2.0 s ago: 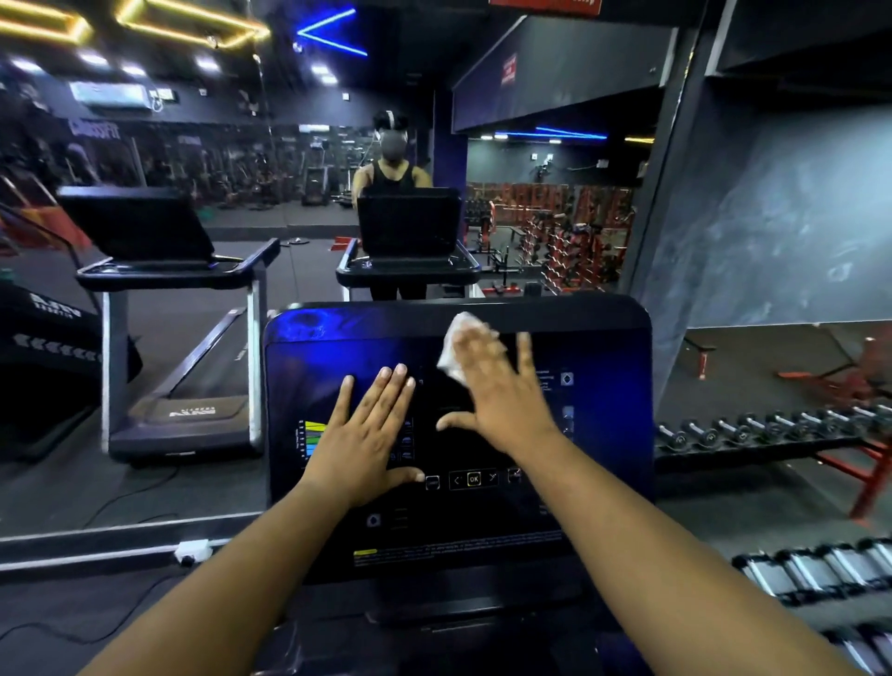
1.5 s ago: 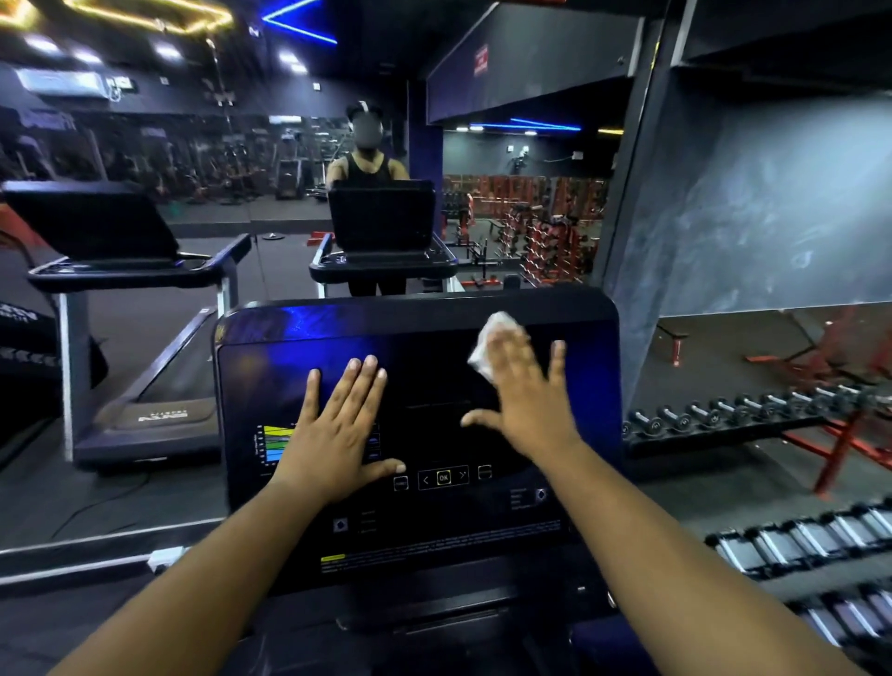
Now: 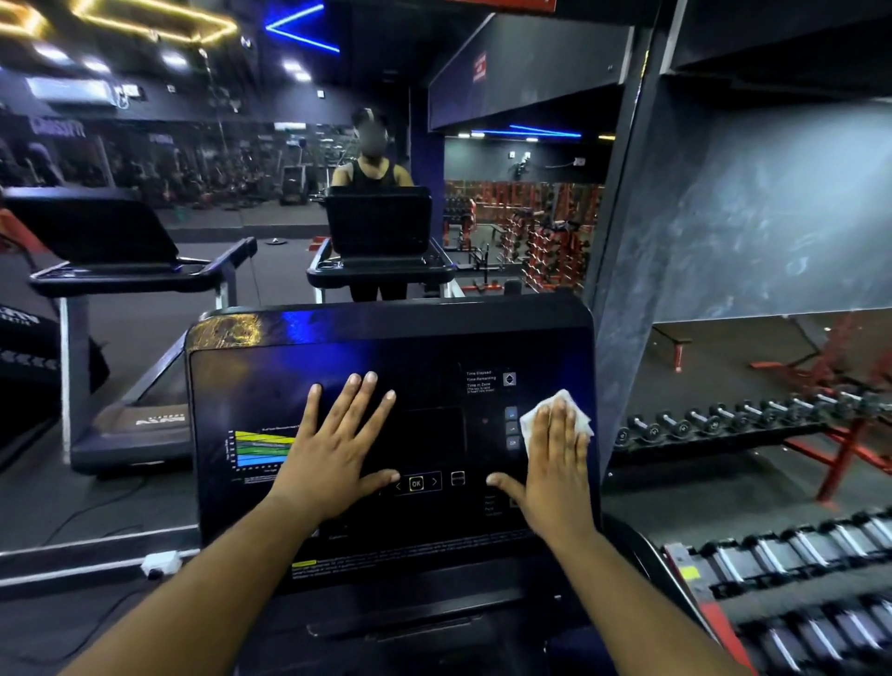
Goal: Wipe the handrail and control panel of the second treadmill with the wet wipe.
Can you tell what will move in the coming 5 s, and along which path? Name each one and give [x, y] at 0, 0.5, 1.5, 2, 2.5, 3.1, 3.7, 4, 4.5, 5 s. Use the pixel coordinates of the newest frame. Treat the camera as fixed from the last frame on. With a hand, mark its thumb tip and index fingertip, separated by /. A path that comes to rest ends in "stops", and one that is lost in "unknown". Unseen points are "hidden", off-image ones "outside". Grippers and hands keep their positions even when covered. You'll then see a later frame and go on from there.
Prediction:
white wet wipe: [556, 422] [516, 440] [402, 385] [521, 396] [405, 442] [587, 466] [540, 477] [560, 441] [437, 552] [355, 614]
left hand: [394, 470]/[383, 393] [394, 475]/[381, 392] [344, 515]/[325, 409] [352, 524]/[353, 418] [351, 527]/[347, 424] [408, 541]/[418, 455] [433, 553]/[435, 471] [411, 565]/[405, 486] [338, 596]/[340, 513] [321, 623]/[322, 546]
right hand: [488, 470]/[547, 413] [455, 517]/[506, 436] [323, 471]/[396, 386] [475, 471]/[517, 397] [344, 551]/[399, 447] [532, 542]/[580, 473] [499, 577]/[530, 482] [516, 516]/[552, 441] [408, 664]/[436, 554] outside/[350, 617]

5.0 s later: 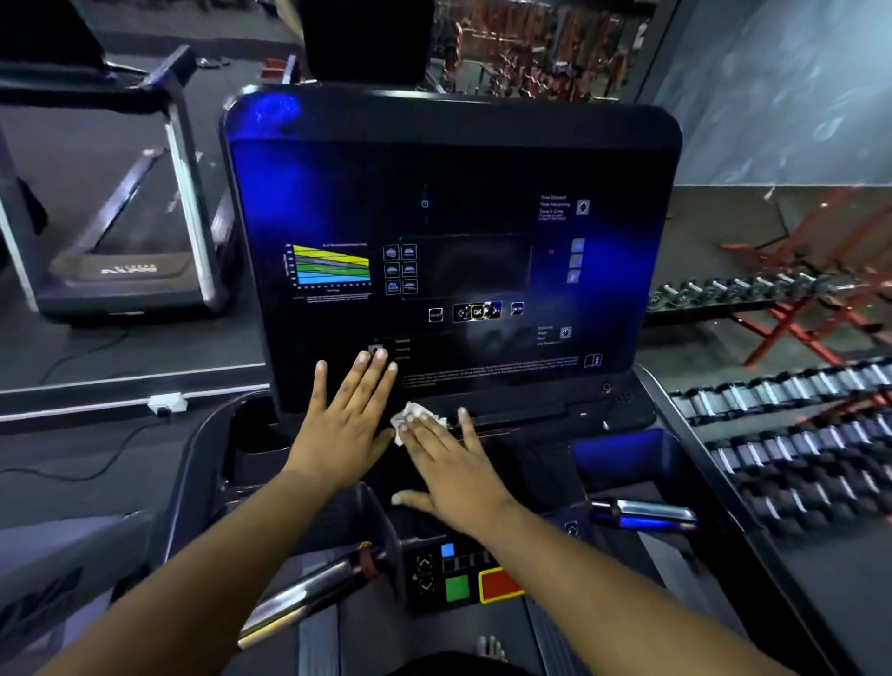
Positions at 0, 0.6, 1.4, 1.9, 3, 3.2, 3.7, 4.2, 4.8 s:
white wet wipe: [417, 422] [531, 383] [560, 305] [527, 224] [336, 256] [299, 239] [411, 424] [457, 424] [419, 489]
left hand: [390, 427]/[384, 367] [465, 433]/[462, 366] [454, 408]/[439, 345] [426, 403]/[412, 336] [304, 435]/[259, 351] [295, 439]/[249, 352] [336, 465]/[320, 385] [395, 475]/[393, 397] [390, 519]/[381, 469]
right hand: [395, 495]/[410, 425] [503, 458]/[523, 387] [508, 388]/[544, 310] [476, 325]/[513, 233] [346, 357]/[328, 258] [284, 356]/[289, 245] [422, 487]/[411, 416] [483, 454]/[458, 419] [415, 516]/[403, 477]

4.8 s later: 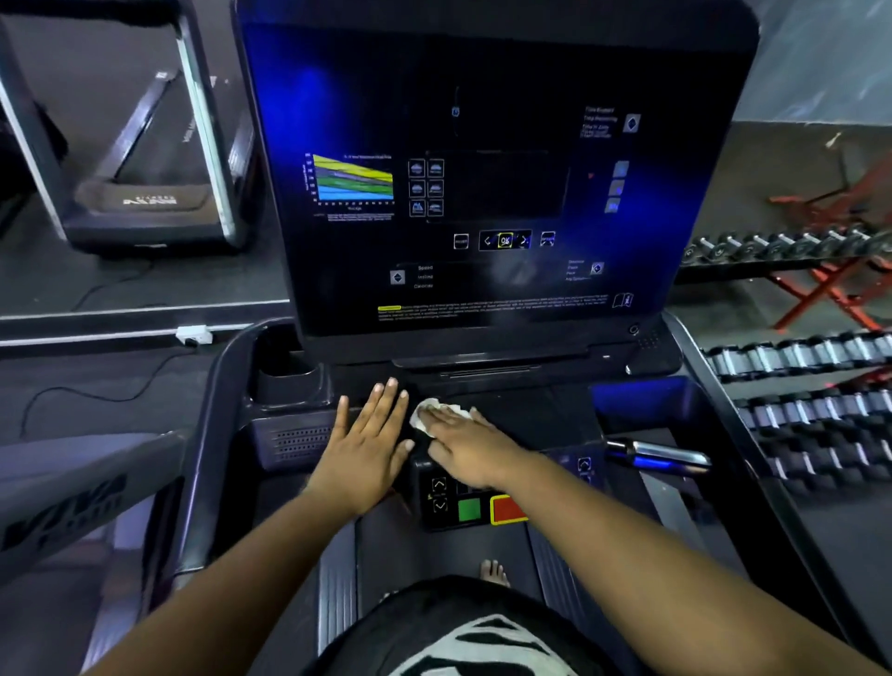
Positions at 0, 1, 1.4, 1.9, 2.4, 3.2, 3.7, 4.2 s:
white wet wipe: [436, 417] [422, 411] [545, 402] [580, 400] [635, 447] [654, 449] [666, 450] [648, 449]
left hand: [408, 442]/[400, 396] [403, 449]/[392, 402] [469, 443]/[459, 396] [562, 459]/[531, 405] [601, 461]/[596, 398] [615, 464]/[613, 399] [614, 462]/[609, 401] [624, 464]/[605, 405]
right hand: [432, 441]/[421, 405] [404, 470]/[422, 400] [522, 445]/[539, 392] [556, 427]/[572, 385] [626, 471]/[634, 444] [624, 447]/[632, 442] [646, 477]/[659, 445] [624, 484]/[633, 439]

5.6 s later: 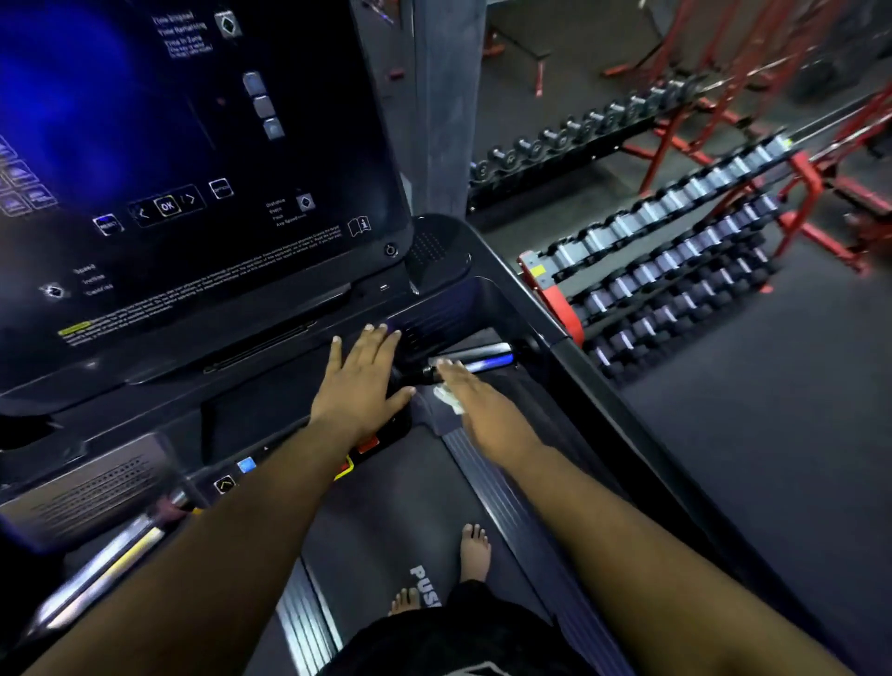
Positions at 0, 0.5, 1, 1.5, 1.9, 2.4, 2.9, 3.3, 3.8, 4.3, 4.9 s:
white wet wipe: [449, 399] [728, 545] [802, 641] [779, 610] [694, 514] [606, 410] [565, 367] [580, 377] [559, 372] [558, 377] [554, 357]
left hand: [412, 385]/[392, 326] [584, 525]/[604, 452] [711, 643]/[742, 556] [667, 580]/[695, 499] [603, 491]/[636, 423] [522, 410]/[543, 345] [486, 370]/[533, 328] [481, 363]/[525, 315] [486, 367]/[525, 316] stops
right hand: [461, 406]/[440, 366] [739, 563]/[714, 523] outside/[801, 621] [765, 637]/[783, 583] [672, 555]/[702, 487] [583, 448]/[614, 387] [558, 402]/[571, 344] [577, 422]/[554, 378] [557, 401]/[549, 356] [564, 408]/[544, 366] [550, 377]/[560, 335]

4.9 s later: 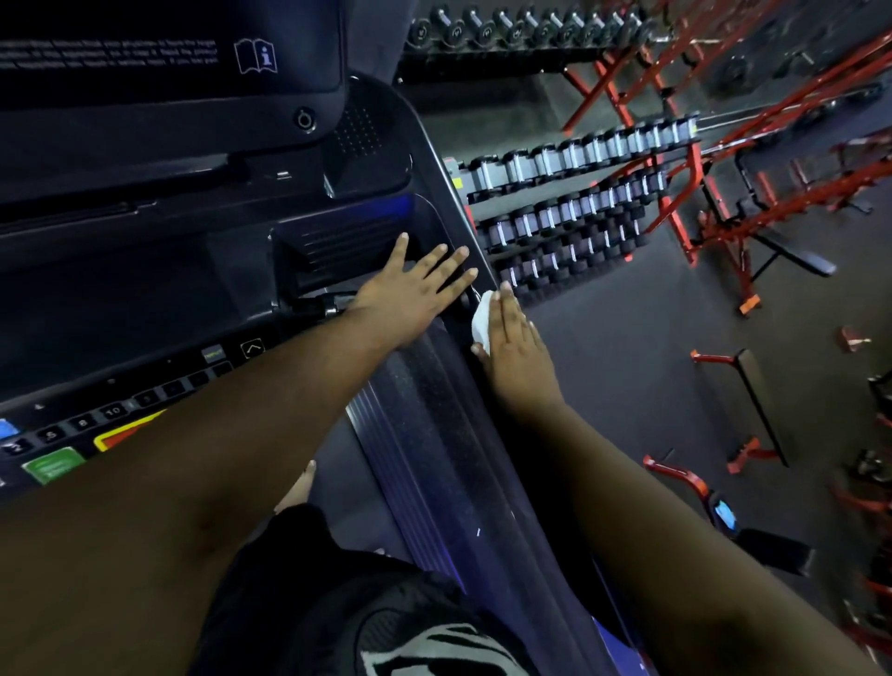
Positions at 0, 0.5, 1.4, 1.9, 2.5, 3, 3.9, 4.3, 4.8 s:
white wet wipe: [486, 322] [503, 341] [492, 375] [531, 412] [539, 431] [540, 487] [569, 523] [607, 593] [614, 613]
left hand: [409, 317]/[469, 264] [410, 313]/[472, 264] [428, 323]/[484, 289] [436, 350]/[497, 313] [464, 392]/[519, 349] [479, 439]/[530, 392] [497, 505]/[566, 470] [522, 536]/[574, 494] [560, 593]/[596, 533]
right hand: [476, 344]/[498, 298] [473, 390]/[473, 337] [479, 426]/[463, 377] [521, 449]/[509, 402] [525, 471]/[522, 423] [539, 537]/[524, 494] [562, 577]/[554, 530] [590, 630]/[596, 577] [620, 638]/[625, 598]

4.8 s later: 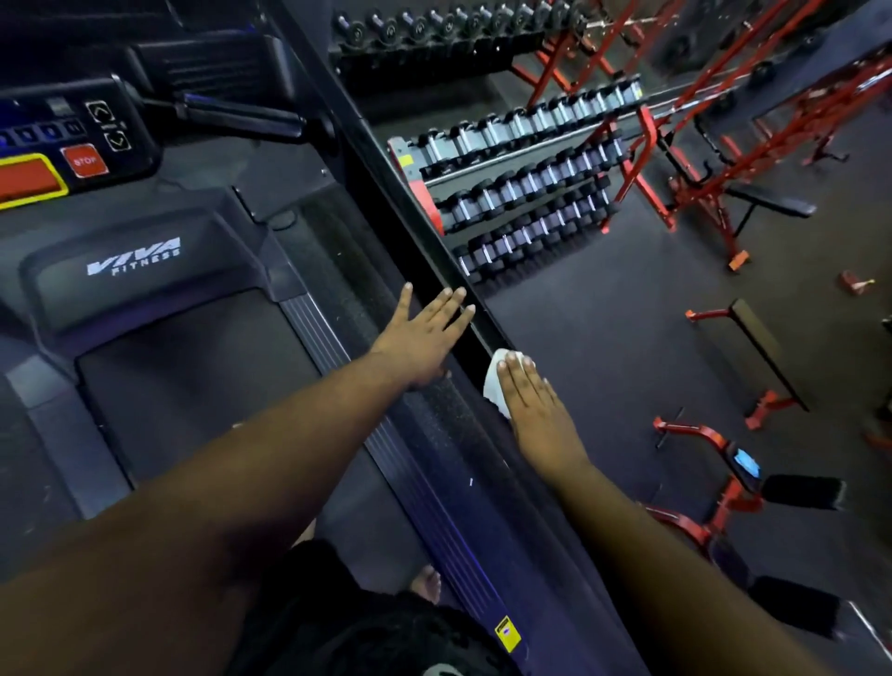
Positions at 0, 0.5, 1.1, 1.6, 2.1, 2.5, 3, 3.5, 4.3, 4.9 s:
white wet wipe: [502, 381] [552, 401] [531, 344] [496, 293] [538, 338] [543, 331] [537, 365] [531, 360] [549, 360] [531, 349]
left hand: [447, 368]/[467, 301] [539, 393]/[506, 352] [517, 351]/[505, 344] [488, 298]/[480, 290] [527, 341]/[534, 349] [522, 366]/[506, 345] [503, 355]/[481, 334] [502, 353]/[482, 327] [493, 355]/[469, 331] [494, 355]/[472, 331]
right hand: [513, 406]/[508, 361] [566, 404]/[542, 398] [538, 340]/[524, 330] [498, 292]/[485, 283] [544, 333]/[536, 326] [556, 333]/[545, 310] [558, 378]/[519, 362] [547, 389]/[512, 349] [582, 403]/[519, 348] [558, 384]/[503, 335]

